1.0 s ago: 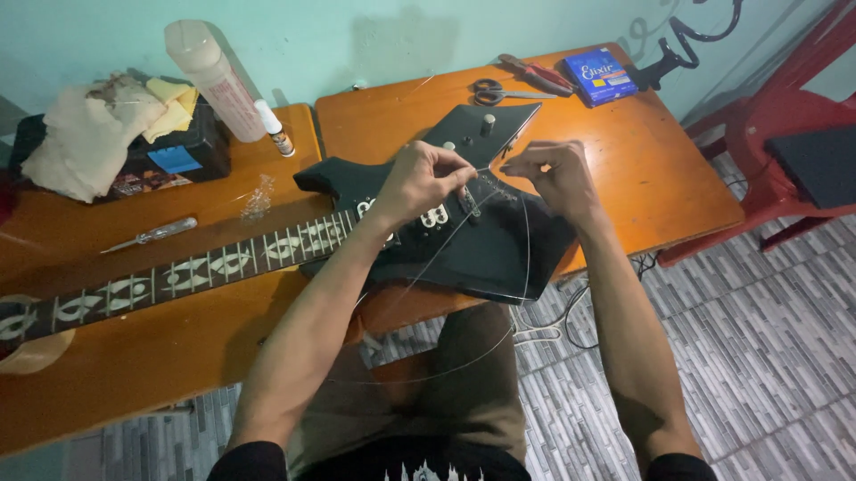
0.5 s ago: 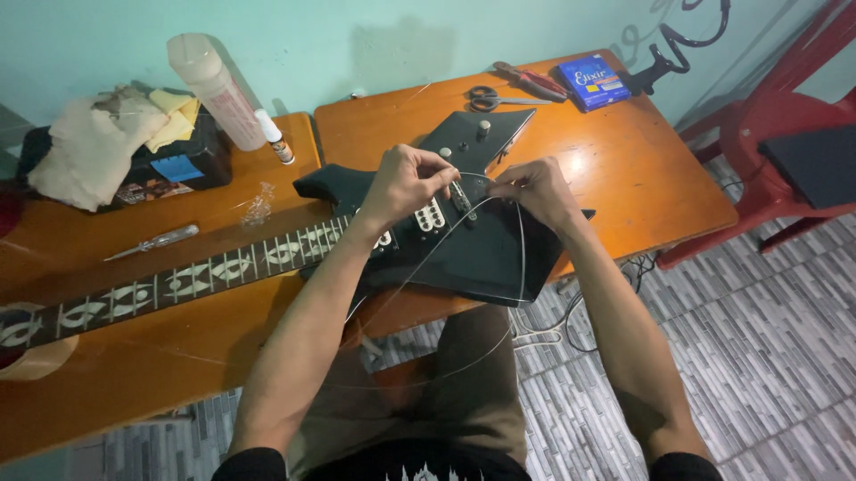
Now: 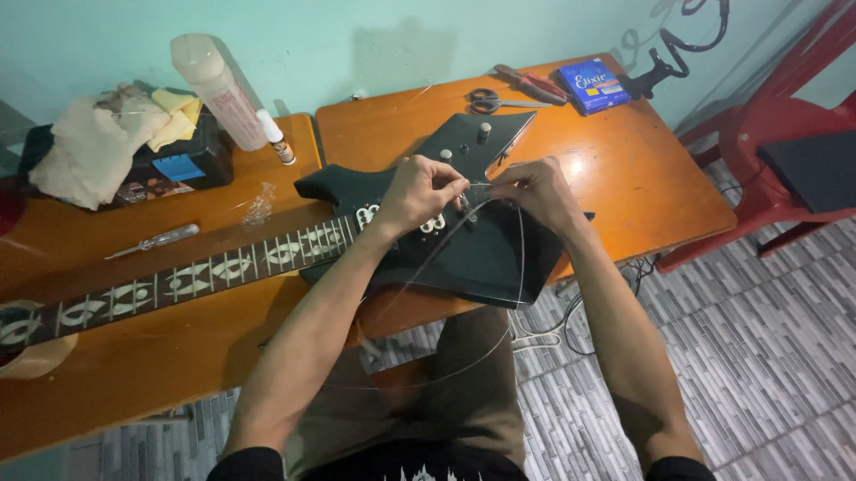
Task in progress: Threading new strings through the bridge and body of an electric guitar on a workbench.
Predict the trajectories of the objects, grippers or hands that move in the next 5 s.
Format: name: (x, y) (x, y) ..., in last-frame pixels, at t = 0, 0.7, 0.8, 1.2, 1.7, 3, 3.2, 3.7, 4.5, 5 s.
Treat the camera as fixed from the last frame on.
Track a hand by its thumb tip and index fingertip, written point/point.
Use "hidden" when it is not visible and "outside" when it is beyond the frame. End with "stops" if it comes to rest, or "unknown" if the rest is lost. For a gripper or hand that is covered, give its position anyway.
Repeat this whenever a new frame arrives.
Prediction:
left hand: (464, 185)/(470, 196) (468, 179)/(474, 178) (473, 185)/(476, 177) (474, 179)/(476, 172) (469, 181)/(472, 176) (481, 208)/(485, 204) (481, 202)/(486, 201) stops
right hand: (489, 191)/(486, 189) (491, 190)/(491, 188) (491, 193)/(491, 191) (500, 164)/(491, 162) (498, 177)/(497, 162) (501, 187)/(497, 185) (505, 182)/(500, 179) (497, 195)/(491, 188) (505, 180)/(501, 179) (496, 197)/(496, 194)

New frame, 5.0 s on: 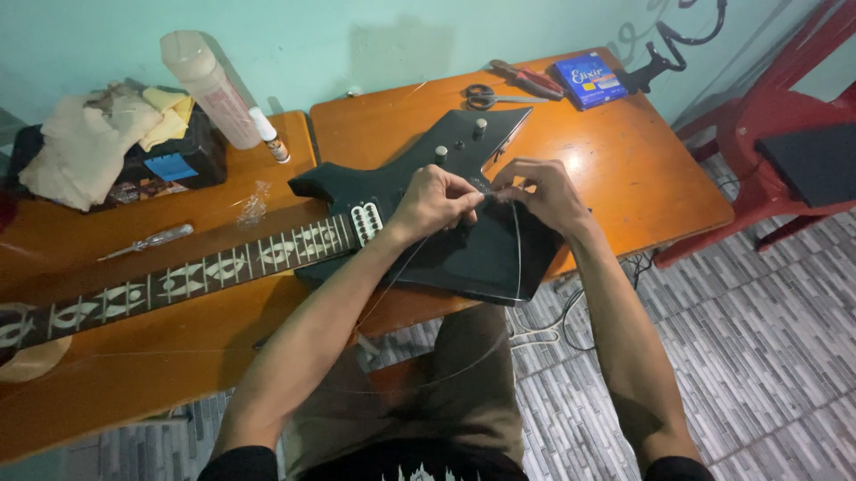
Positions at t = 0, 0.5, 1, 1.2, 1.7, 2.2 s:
left hand: (477, 197)/(484, 203) (482, 200)/(488, 205) (484, 202)/(490, 207) (481, 203)/(489, 206) (482, 208)/(490, 208) (466, 230)/(465, 242)
right hand: (493, 194)/(492, 190) (494, 195)/(496, 193) (494, 191)/(501, 191) (493, 196)/(496, 193) (490, 198)/(490, 195) (486, 202)/(488, 208)

